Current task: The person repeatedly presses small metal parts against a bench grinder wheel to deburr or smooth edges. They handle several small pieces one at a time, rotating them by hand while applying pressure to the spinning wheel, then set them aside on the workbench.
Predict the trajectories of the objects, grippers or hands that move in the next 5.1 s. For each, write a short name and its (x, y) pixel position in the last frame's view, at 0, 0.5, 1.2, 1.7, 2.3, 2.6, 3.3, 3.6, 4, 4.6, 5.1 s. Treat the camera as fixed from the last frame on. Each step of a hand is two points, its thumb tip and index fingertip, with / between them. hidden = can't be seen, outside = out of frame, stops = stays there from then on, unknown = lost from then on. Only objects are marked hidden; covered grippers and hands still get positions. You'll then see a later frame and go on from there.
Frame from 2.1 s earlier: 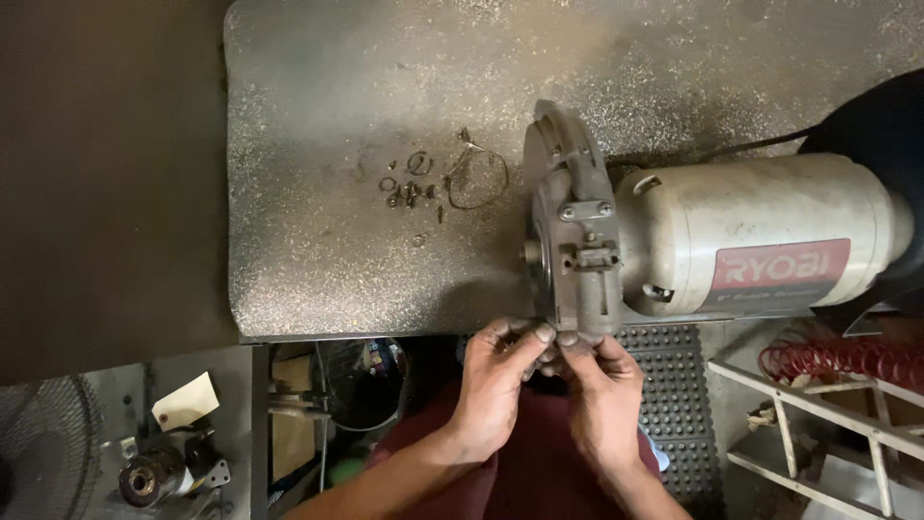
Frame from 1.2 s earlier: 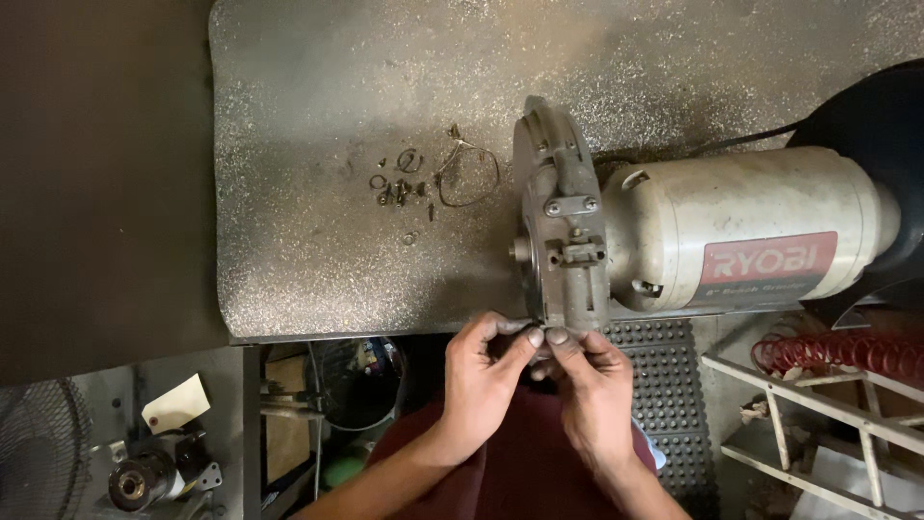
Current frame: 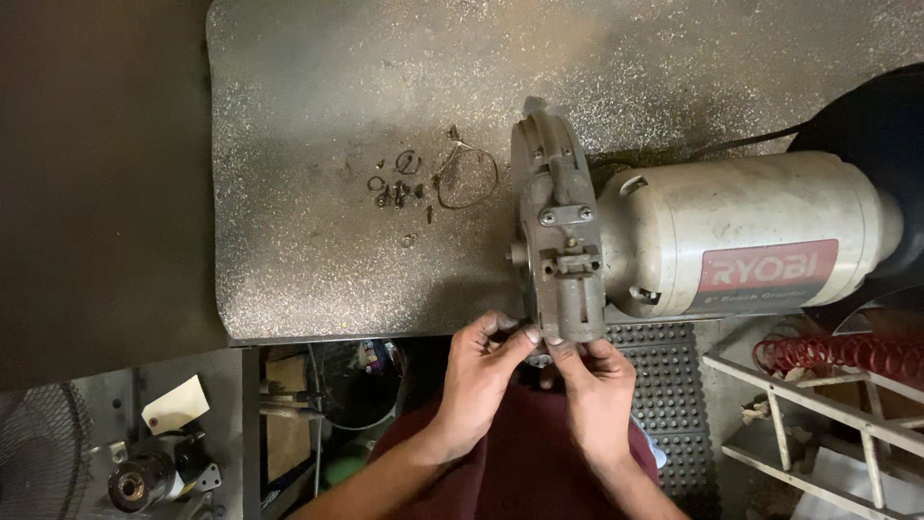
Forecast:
small shiny metal nut: (543, 338) (543, 339) (536, 334) (543, 344) (554, 351) (554, 358) (542, 342) (546, 348) (543, 356) (545, 347) (540, 342)
left hand: (535, 332)/(525, 340) (536, 333)/(522, 336) (531, 336)/(525, 333) (538, 334)/(542, 324) (545, 363)/(537, 355) (546, 363)/(545, 348) (538, 341)/(541, 333) (536, 355)/(537, 346) (535, 363)/(536, 345) (534, 347)/(533, 335) (535, 332)/(537, 329)
right hand: (554, 338)/(550, 339) (551, 341)/(551, 334) (546, 342)/(550, 351) (554, 344)/(556, 327) (561, 366)/(558, 353) (558, 371)/(551, 360) (553, 341)/(547, 336) (553, 363)/(548, 363) (548, 367)/(538, 364) (552, 353)/(545, 361) (550, 341)/(551, 348)

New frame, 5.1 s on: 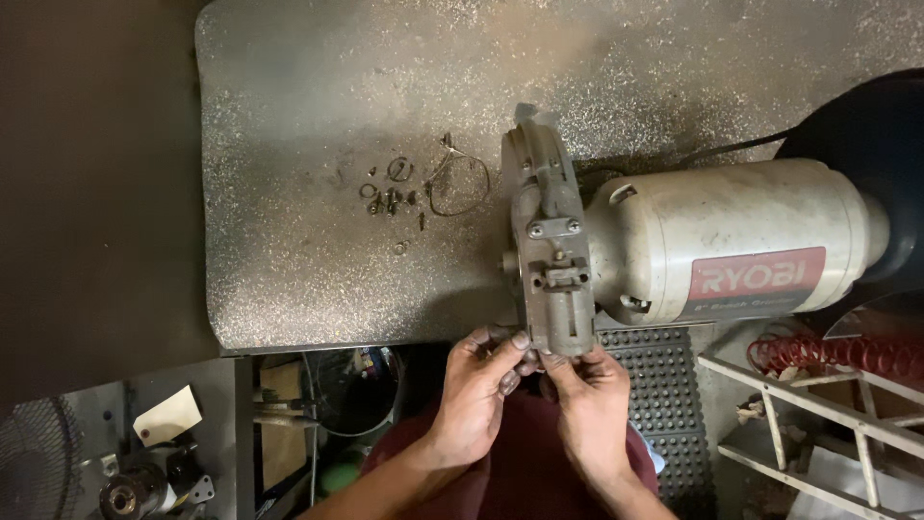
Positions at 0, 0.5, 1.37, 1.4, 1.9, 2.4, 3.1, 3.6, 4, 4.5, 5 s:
small shiny metal nut: (533, 348) (535, 346) (532, 343) (533, 344) (540, 354) (538, 355) (541, 354) (532, 352) (536, 352) (530, 340) (540, 368)
left hand: (527, 339)/(529, 335) (530, 337)/(521, 349) (526, 344)/(518, 352) (526, 344)/(516, 355) (534, 348)/(535, 343) (532, 348)/(532, 337) (533, 340)/(534, 337) (527, 342)/(529, 338) (528, 350)/(529, 342) (522, 341)/(522, 340) (525, 376)/(524, 365)
right hand: (543, 347)/(544, 353) (547, 345)/(544, 350) (544, 349)/(542, 349) (545, 349)/(542, 351) (553, 354)/(549, 348) (549, 355)/(547, 345) (553, 349)/(555, 363) (544, 349)/(542, 341) (549, 357)/(545, 356) (538, 348)/(535, 351) (549, 388)/(548, 378)

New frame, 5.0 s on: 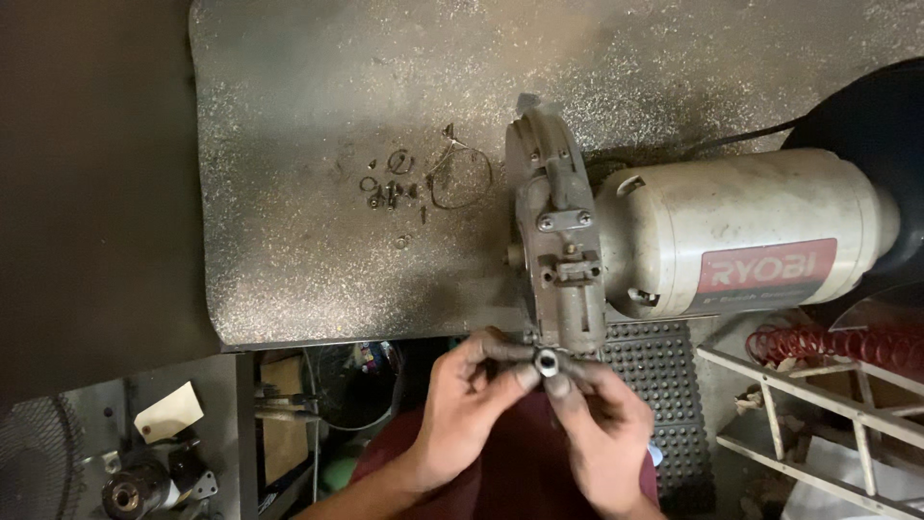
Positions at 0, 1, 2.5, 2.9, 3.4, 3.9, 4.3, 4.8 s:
small shiny metal nut: (547, 363) (460, 324) (207, 462) outside outside hidden hidden hidden
small dull metal nut: hidden (386, 355) hidden hidden outside outside outside outside
left hand: (533, 371)/(532, 360) (376, 366)/(395, 317) (169, 497)/(168, 464) outside outside outside outside outside
right hand: (556, 382)/(555, 372) (476, 333)/(464, 325) (240, 462)/(287, 463) outside/(176, 513) outside outside outside (343, 512)/(335, 476)

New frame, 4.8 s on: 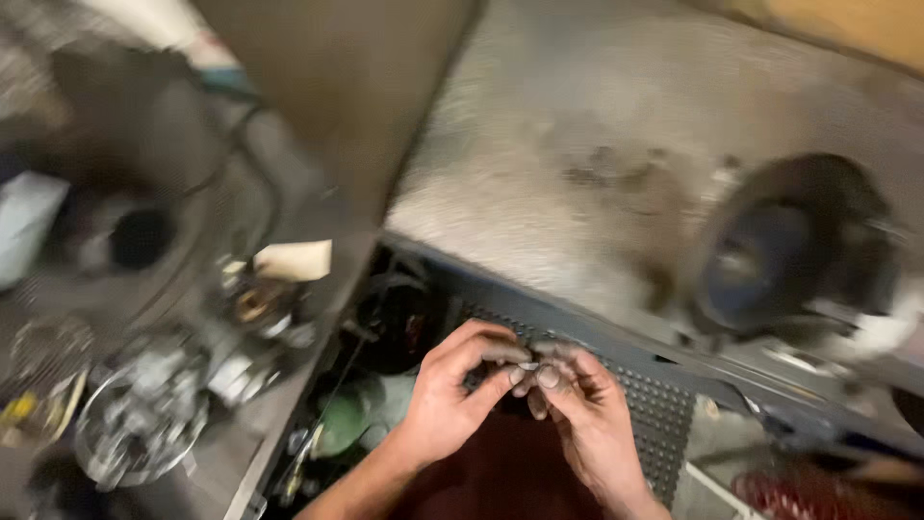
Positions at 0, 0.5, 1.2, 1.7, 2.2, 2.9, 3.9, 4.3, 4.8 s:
small dull metal nut: (528, 363) (720, 371) (728, 338) (728, 339) (725, 338) (729, 337) (727, 339) (722, 338) (729, 342)
left hand: (520, 365)/(524, 358) (713, 379)/(715, 363) (726, 338)/(716, 340) (731, 334)/(717, 340) (725, 332)/(711, 339) (727, 334)/(709, 345) (725, 337)/(713, 343) (718, 333)/(702, 343) (728, 337)/(718, 343)
right hand: (542, 374)/(533, 348) (725, 389)/(722, 375) (731, 348)/(726, 350) (730, 347)/(727, 349) (729, 344)/(725, 348) (731, 342)/(730, 350) (735, 350)/(729, 352) (726, 345)/(722, 352) (732, 352)/(730, 352)

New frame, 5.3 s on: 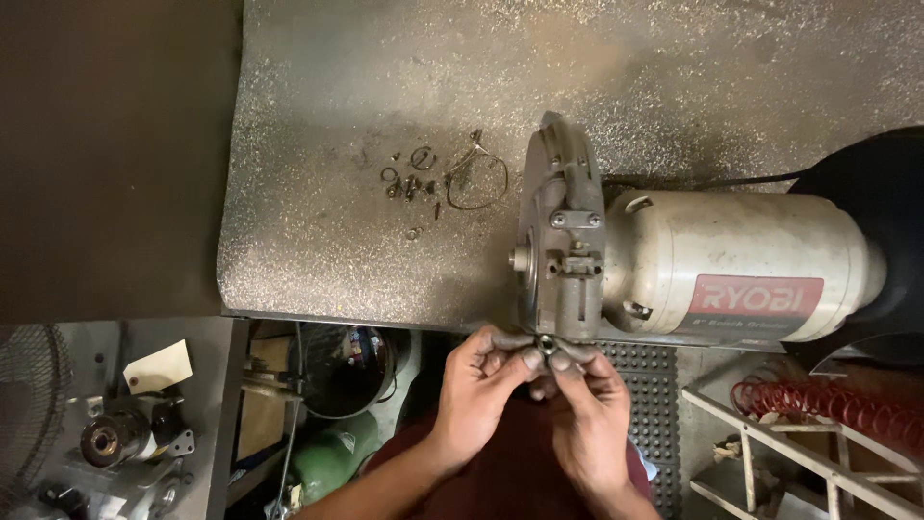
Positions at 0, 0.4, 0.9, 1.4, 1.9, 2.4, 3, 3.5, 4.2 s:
left hand: (535, 358)/(526, 353) (542, 364)/(536, 353) (523, 354)/(532, 343) (529, 340)/(519, 347) (532, 339)/(526, 343) (524, 340)/(518, 347) (536, 343)/(522, 356) (530, 339)/(524, 348) (529, 346)/(530, 350)
right hand: (558, 361)/(556, 354) (557, 364)/(554, 351) (555, 366)/(547, 359) (544, 347)/(543, 342) (547, 350)/(544, 342) (539, 347)/(535, 346) (553, 354)/(552, 352) (545, 347)/(545, 345) (545, 350)/(545, 356)

